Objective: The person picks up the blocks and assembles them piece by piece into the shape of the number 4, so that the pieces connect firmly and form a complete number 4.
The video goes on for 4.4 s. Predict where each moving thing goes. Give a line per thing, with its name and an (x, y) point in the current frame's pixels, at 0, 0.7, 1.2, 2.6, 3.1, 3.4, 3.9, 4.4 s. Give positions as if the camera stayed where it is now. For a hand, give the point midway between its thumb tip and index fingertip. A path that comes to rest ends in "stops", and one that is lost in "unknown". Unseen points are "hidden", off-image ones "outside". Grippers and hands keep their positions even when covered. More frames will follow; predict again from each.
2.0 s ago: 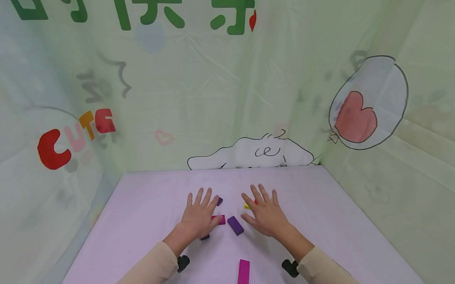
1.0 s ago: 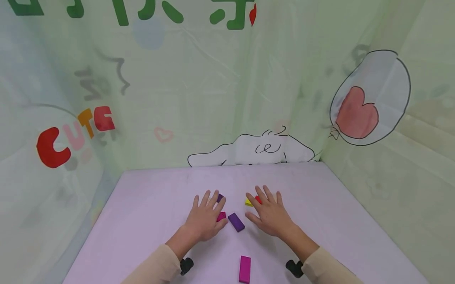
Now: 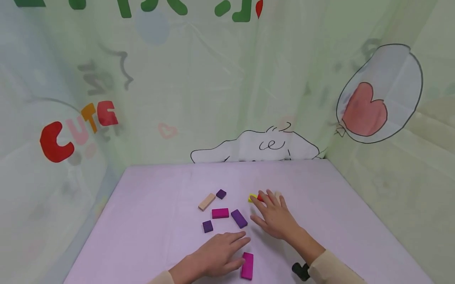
left hand: (258, 248) (260, 265) (258, 266) stops
right hand: (262, 207) (258, 208) (258, 214) (248, 217) stops

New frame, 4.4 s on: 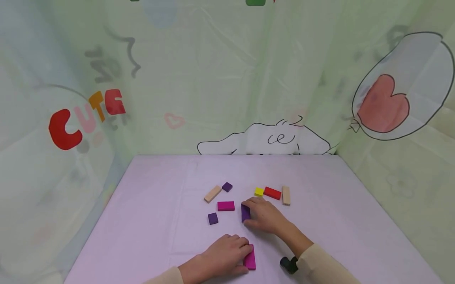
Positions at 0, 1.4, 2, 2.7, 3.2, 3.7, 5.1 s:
long purple block: (246, 213) (249, 224) (248, 231) stops
left hand: (260, 260) (260, 280) (261, 279) (261, 278) (261, 279) (261, 278) (260, 273)
right hand: (253, 214) (257, 226) (254, 232) (254, 233) (257, 231) (258, 232) (256, 237)

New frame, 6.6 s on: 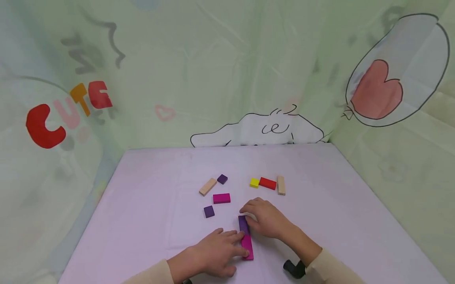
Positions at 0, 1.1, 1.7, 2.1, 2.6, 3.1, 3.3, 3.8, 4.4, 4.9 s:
small yellow block: (254, 183) (253, 185) (242, 189) (240, 200) (241, 206) (242, 209) stops
right hand: (253, 216) (262, 184) (251, 190) (248, 202) (249, 208) (249, 210) stops

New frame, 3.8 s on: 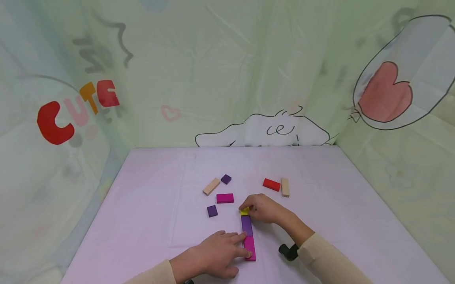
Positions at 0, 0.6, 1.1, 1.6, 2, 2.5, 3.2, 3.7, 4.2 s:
right hand: (254, 211) (253, 213) (253, 214) (254, 215) (255, 217) (254, 218) (257, 228) stops

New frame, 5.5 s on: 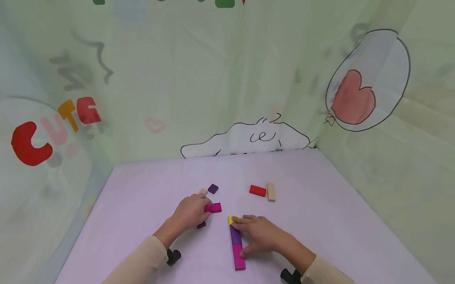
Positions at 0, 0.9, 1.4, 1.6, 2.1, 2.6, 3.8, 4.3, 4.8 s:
magenta rectangular block: (213, 208) (214, 208) (215, 208) (216, 208) (216, 212) (217, 215) (221, 221) stops
left hand: (221, 209) (221, 210) (222, 211) (222, 212) (223, 214) (224, 216) (228, 222) stops

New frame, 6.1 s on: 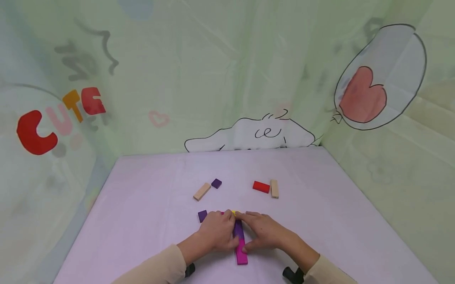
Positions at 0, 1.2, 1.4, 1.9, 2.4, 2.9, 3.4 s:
red rectangular block: (261, 187) (261, 187) (261, 187) (260, 188) (260, 189) (256, 192) (253, 210)
right hand: (247, 232) (246, 232) (245, 232) (262, 195) (272, 190) (268, 193) (264, 211)

